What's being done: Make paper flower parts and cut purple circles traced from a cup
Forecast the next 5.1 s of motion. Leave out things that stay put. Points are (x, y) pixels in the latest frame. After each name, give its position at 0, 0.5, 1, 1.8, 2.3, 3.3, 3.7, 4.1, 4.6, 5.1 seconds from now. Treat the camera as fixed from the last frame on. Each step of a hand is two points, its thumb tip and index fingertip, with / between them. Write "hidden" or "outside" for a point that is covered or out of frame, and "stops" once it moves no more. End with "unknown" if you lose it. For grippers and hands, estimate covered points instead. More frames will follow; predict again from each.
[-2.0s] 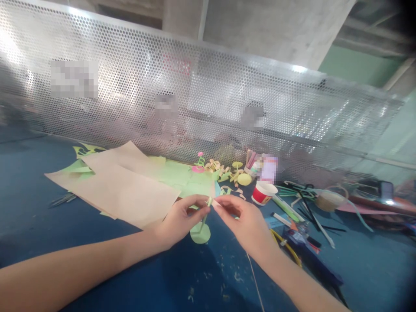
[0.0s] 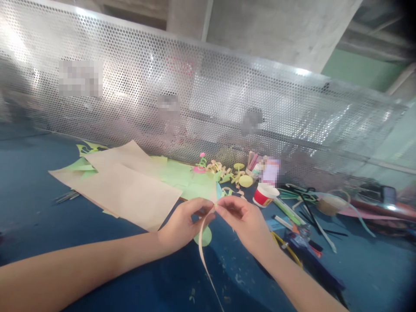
green paper stem with round base: (206, 224) (205, 221) (208, 216) (212, 220) (210, 223) (207, 226) (205, 226) (205, 225) (205, 219) (210, 226)
long beige paper strip: (203, 257) (226, 256) (225, 258) (240, 257) (244, 257) (237, 256) (226, 259) (236, 256) (240, 254) (247, 258)
blue hot glue gun: (307, 252) (307, 252) (307, 252) (307, 252) (307, 252) (307, 252) (307, 252) (307, 252) (306, 241) (318, 218)
left hand: (213, 215)/(215, 214) (210, 211)/(212, 205) (210, 218)/(210, 218) (214, 222)/(220, 220) (216, 216)/(218, 210) (215, 217)/(211, 211) (214, 217)/(216, 212) (214, 216)/(217, 208) (209, 205)/(209, 198) (216, 212)/(216, 206)
right hand: (218, 207)/(217, 208) (228, 221)/(217, 208) (224, 230)/(215, 232) (226, 211)/(220, 207) (223, 212)/(218, 210) (222, 209)/(218, 207) (221, 211)/(218, 208) (226, 208)/(221, 206) (305, 248)/(322, 256) (303, 231)/(299, 231)

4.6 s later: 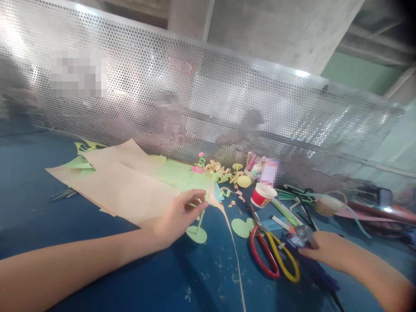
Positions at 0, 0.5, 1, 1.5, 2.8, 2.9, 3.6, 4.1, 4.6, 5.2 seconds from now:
green paper stem with round base: (202, 218) (207, 225) stops
blue hot glue gun: (302, 241) (314, 218) (265, 242) (268, 246) (310, 244) (308, 251) stops
left hand: (206, 204)/(206, 197) (213, 212)/(213, 206) (214, 214)/(214, 206) (215, 217)/(215, 208) (213, 213)/(213, 209) (213, 213)/(213, 211) (212, 215)/(213, 211) (214, 214)/(214, 212) (215, 215)/(214, 214) (217, 221)/(216, 219)
right hand: (301, 248)/(316, 256) (298, 231)/(295, 231) (252, 264)/(242, 244) (250, 258)/(240, 248) (299, 238)/(310, 245) (278, 229)/(278, 227) (214, 208)/(218, 209) (218, 207)/(218, 208) (218, 208)/(216, 209) (219, 207)/(218, 213)

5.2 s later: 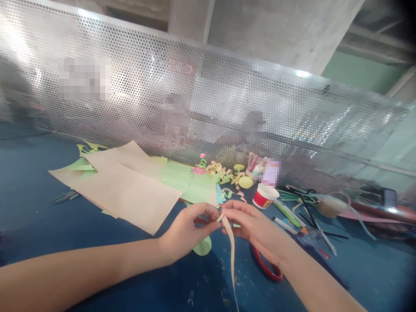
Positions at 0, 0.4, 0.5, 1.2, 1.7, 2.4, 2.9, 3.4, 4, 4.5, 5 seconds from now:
green paper stem with round base: (210, 231) (207, 227) (206, 226) (216, 226) (216, 233) (220, 225) (221, 225) (222, 225) (220, 212) (218, 211) (213, 227)
long beige paper strip: (233, 258) (243, 258) (245, 258) (225, 263) (224, 252) (199, 236) (199, 227) (233, 210) (231, 238) (247, 233) (219, 263)
left hand: (220, 223)/(220, 222) (213, 217)/(213, 210) (212, 215)/(210, 209) (215, 231)/(219, 230) (222, 240)/(227, 237) (221, 226)/(228, 207) (220, 228)/(229, 228) (221, 227)/(230, 213) (221, 215)/(221, 201) (218, 213)/(220, 205) (221, 232)/(223, 232)
right hand: (223, 209)/(222, 215) (222, 215)/(224, 210) (226, 222)/(226, 211) (234, 232)/(223, 235) (227, 215)/(232, 219) (226, 210)/(225, 212) (221, 210)/(225, 209) (231, 209)/(228, 205) (236, 209)/(234, 218) (244, 219)/(233, 218) (232, 226)/(228, 231)

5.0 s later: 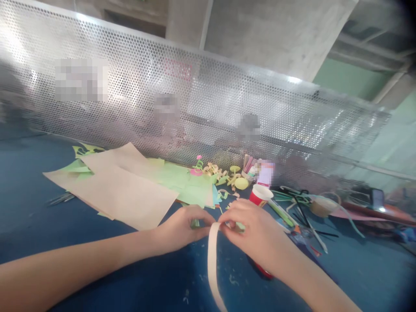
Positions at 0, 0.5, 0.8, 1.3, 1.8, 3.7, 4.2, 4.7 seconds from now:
green paper stem with round base: (207, 225) (223, 234) (221, 224) (212, 214) (213, 216) (208, 205) (206, 206) (208, 212)
long beige paper strip: (212, 258) (232, 249) (204, 219) (222, 203) (226, 200) (236, 215) (234, 217) (235, 228)
blue hot glue gun: (302, 244) (302, 244) (302, 244) (302, 244) (302, 244) (333, 237) (329, 235) (315, 242)
short white paper scrap: hidden hidden hidden hidden hidden (293, 212) (286, 213) (285, 222)
left hand: (215, 229)/(217, 229) (220, 237)/(225, 229) (219, 225)/(233, 213) (213, 208)/(222, 197) (215, 210)/(222, 200) (212, 198)/(214, 198) (211, 199)/(215, 197) (216, 206)/(216, 208)
right hand: (225, 224)/(221, 228) (225, 210)/(224, 214) (220, 210)/(217, 205) (223, 211)/(218, 214) (223, 206)/(222, 210) (327, 250)/(331, 256) (323, 240)/(324, 237) (307, 243)/(323, 253)

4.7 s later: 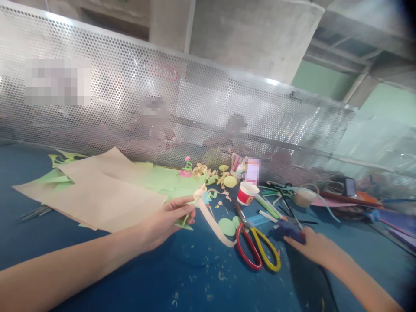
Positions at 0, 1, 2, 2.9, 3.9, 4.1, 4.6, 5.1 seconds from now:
blue hot glue gun: (289, 232) (279, 239) (292, 220) (233, 224) (234, 225) stops
short white paper scrap: (268, 217) (289, 188) hidden hidden hidden hidden hidden hidden
left hand: (196, 208)/(196, 210) (196, 215)/(195, 221) (194, 211)/(196, 214) (195, 212)/(198, 223) stops
right hand: (287, 234)/(301, 242) (290, 185)/(285, 186) (298, 232)/(292, 230) (233, 240)/(241, 260) (232, 239)/(239, 263) (230, 240)/(233, 257) (231, 240)/(228, 245) (230, 241)/(232, 256)

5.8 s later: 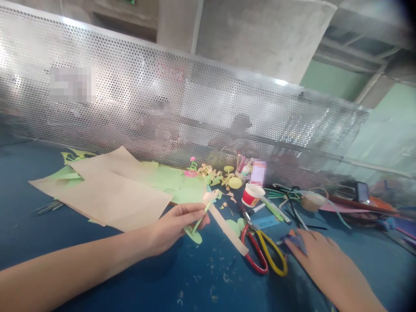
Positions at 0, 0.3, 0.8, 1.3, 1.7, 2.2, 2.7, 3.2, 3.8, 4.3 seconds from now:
green paper stem with round base: (200, 220) (206, 226) (207, 226) (207, 226) (208, 229) (203, 212) (207, 218) (211, 239) (211, 223) (207, 213)
long beige paper strip: (228, 230) (233, 234) (232, 236) (234, 238) (219, 215) (224, 222) (211, 253) (224, 249) (221, 205) (225, 205)
blue hot glue gun: (294, 243) (304, 252) stops
left hand: (205, 211)/(207, 225) (212, 218)/(215, 233) (212, 221)/(220, 225) (212, 221)/(216, 233) (214, 224)/(220, 223) (205, 213)/(204, 213) (204, 223)/(204, 222) (207, 240)/(206, 223) (211, 224)/(209, 201) (207, 214)/(214, 210)
right hand: (279, 234)/(281, 230) (224, 220)/(223, 220) (220, 220)/(217, 215) (220, 220)/(218, 218) (217, 216)/(219, 222) (231, 209)/(225, 207) (222, 235)/(218, 239) (210, 236)/(212, 233) (216, 206)/(214, 207) (220, 207)/(219, 211)

